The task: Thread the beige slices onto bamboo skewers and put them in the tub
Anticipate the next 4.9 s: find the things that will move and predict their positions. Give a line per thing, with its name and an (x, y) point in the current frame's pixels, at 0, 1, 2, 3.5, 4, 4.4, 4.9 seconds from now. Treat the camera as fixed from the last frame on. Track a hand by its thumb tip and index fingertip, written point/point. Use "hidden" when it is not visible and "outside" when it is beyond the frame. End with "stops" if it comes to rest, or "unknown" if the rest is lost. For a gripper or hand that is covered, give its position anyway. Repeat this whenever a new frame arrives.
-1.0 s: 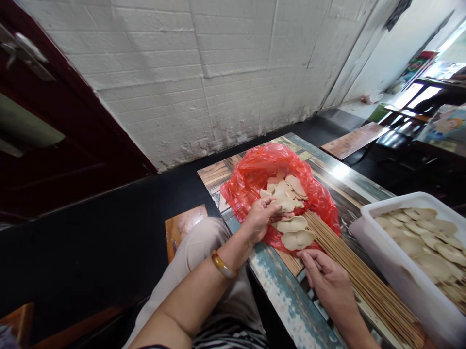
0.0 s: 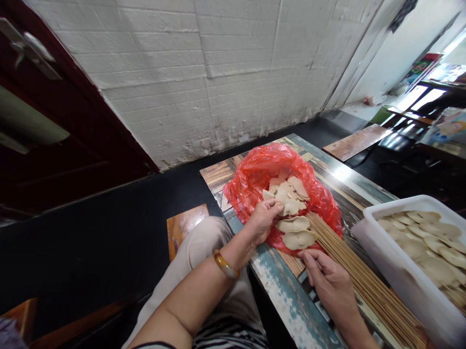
bamboo skewer with beige slices: (299, 242) (300, 242) (299, 241) (298, 239) (298, 239) (298, 240) (312, 234)
beige slice: (289, 207) (291, 208) (292, 207) (293, 219) (294, 221) (295, 222) (308, 202)
left hand: (287, 206)/(290, 207) (289, 208)/(290, 209) (289, 207)/(289, 204) (289, 206)/(290, 207) (290, 207)/(288, 211) (292, 210)/(288, 214) (308, 224)/(314, 218)
right hand: (304, 258)/(297, 256) (305, 256)/(298, 256) (304, 256)/(297, 252) (303, 259)/(297, 254) (303, 260)/(297, 259) (302, 258)/(297, 257) (314, 253)/(306, 253)

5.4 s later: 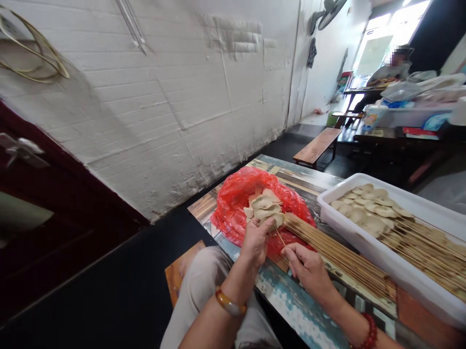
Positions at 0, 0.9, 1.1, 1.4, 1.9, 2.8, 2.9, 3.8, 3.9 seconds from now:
bamboo skewer with beige slices: (277, 233) (285, 237) (281, 239) (280, 240) (280, 242) stops
beige slice: (265, 206) (278, 232) (271, 213) (272, 214) (270, 216) (263, 210) (263, 208) (265, 219) (266, 216)
left hand: (275, 219)/(273, 211) (280, 225)/(278, 219) (266, 211)/(267, 207) (270, 212)/(267, 207) (268, 214)/(265, 208) (252, 206)/(252, 202) (255, 206)/(250, 201) (264, 217)/(263, 213) (260, 215)/(263, 212)
right hand: (287, 250)/(282, 257) (292, 249)/(288, 260) (290, 251)/(284, 262) stops

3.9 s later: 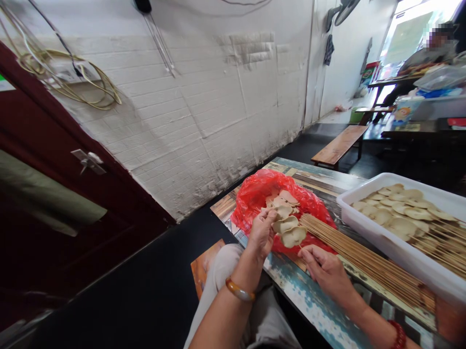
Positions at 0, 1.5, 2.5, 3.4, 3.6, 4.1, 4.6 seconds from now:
bamboo skewer with beige slices: (297, 240) hidden (314, 228) (304, 235) (301, 238) stops
beige slice: (283, 213) hidden (303, 203) (292, 211) (287, 216) stops
beige slice: hidden hidden (286, 207) (276, 202) (276, 200) (271, 199) (272, 199)
left hand: (277, 212)/(280, 209) (274, 210)/(277, 209) (283, 212)/(285, 213) (277, 201)/(274, 203) (274, 200)/(271, 201) (269, 199)/(267, 199) (270, 200)/(268, 199)

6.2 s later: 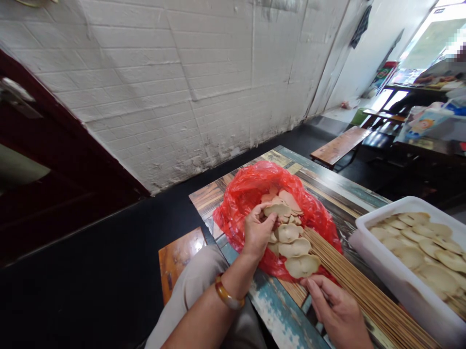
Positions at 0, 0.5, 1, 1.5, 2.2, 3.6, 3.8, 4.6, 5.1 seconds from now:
beige slice: (277, 210) (278, 211) (280, 214) (279, 214) (280, 216) stops
left hand: (279, 213)/(273, 205) (279, 214)/(273, 205) (283, 218)/(276, 205) (276, 214)/(271, 205) (276, 213)/(267, 204) (277, 215)/(269, 203) (276, 214)/(267, 203) (279, 217)/(273, 203) (280, 216)/(283, 215)

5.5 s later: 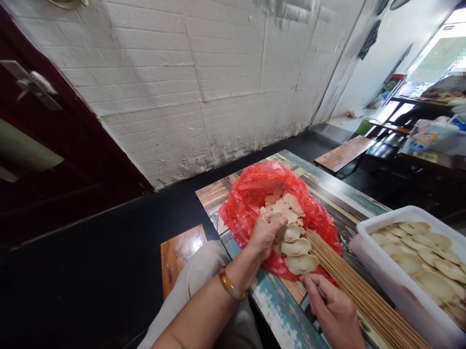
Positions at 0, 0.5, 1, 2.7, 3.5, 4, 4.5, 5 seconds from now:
bamboo skewer with beige slices: (301, 265) (303, 262) (303, 260) outside hidden hidden hidden hidden
beige slice: (292, 234) (294, 230) (304, 241) hidden hidden hidden hidden hidden
beige slice: (287, 219) (292, 215) (303, 229) hidden hidden hidden hidden hidden
bare bamboo skewer: hidden hidden hidden hidden (353, 267) (357, 267) (319, 271) (325, 279)
left hand: (289, 218)/(287, 219) (283, 213)/(289, 217) (302, 229)/(302, 226) (316, 296)/(317, 290) (316, 298)/(317, 292) (323, 299)/(320, 293) (272, 234)/(273, 231) (288, 219)/(282, 210)
right hand: (306, 282)/(300, 287) (307, 276)/(300, 284) (307, 277)/(299, 282) outside (345, 263)/(340, 253) (358, 272)/(350, 263) (320, 274)/(313, 269) (319, 265)/(313, 269)

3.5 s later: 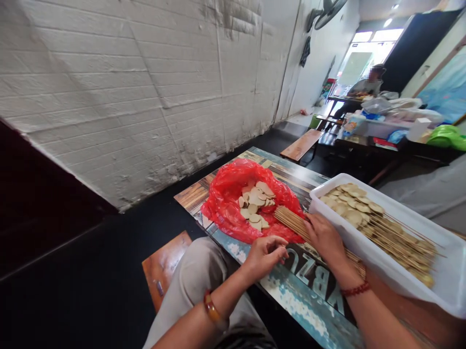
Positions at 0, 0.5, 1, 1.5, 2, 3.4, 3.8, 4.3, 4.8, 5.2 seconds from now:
bare bamboo skewer: (312, 224) (313, 222) (287, 231) (292, 235) (292, 236) (293, 238) (293, 241) (290, 242) (286, 244) (285, 244)
beige slice: hidden hidden hidden hidden (259, 203) (263, 197) (268, 212) (264, 207) (259, 209) (259, 209)
left hand: (288, 249)/(289, 247) (291, 247)/(291, 246) (250, 213)/(251, 212) (262, 201)/(256, 196) (255, 198)/(256, 199) (262, 193)/(261, 196) (266, 205)/(262, 202) (263, 211)/(258, 211) (263, 211)/(257, 205) (263, 212)/(258, 206)
right hand: (306, 222)/(303, 217) (313, 225)/(309, 221) (288, 232)/(284, 231) (287, 226)/(284, 232) (287, 226)/(284, 233) (288, 229)/(285, 233) (288, 233)/(282, 233) (284, 234)/(278, 235) (281, 240)/(274, 235) (281, 241)/(273, 234)

